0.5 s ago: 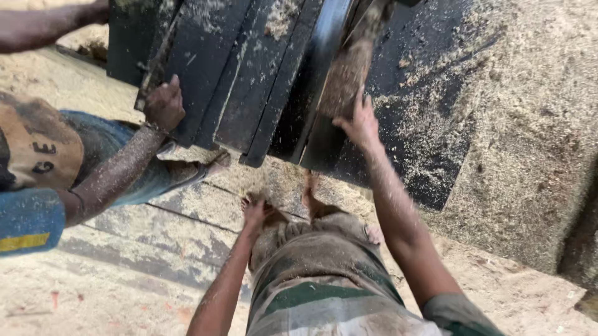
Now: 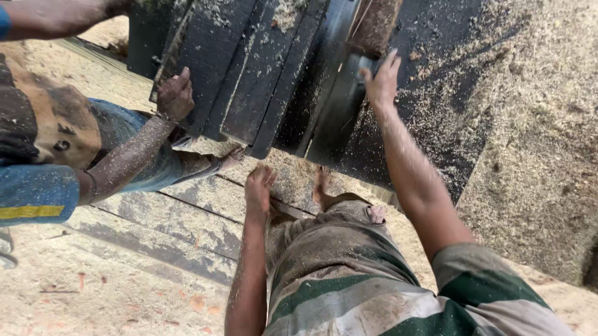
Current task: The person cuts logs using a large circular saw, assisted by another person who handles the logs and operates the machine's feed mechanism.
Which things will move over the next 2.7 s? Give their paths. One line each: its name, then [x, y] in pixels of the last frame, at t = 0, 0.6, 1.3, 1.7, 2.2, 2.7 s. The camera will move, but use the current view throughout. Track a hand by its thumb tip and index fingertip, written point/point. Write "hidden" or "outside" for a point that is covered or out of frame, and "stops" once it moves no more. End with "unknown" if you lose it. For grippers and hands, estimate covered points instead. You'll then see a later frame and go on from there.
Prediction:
rough brown wooden log piece: [376, 23] [454, 29] [345, 143] [337, 81] [346, 58] outside
left hand: [260, 163]/[265, 165] [255, 185]/[270, 192] [297, 211]/[297, 214] [291, 150]/[294, 155] [317, 110]/[314, 131] [335, 119]/[329, 113]
right hand: [360, 66]/[397, 45] [315, 141]/[321, 116] [309, 173]/[345, 159] [318, 99]/[341, 82] [349, 174]/[358, 148] [355, 138]/[365, 109]

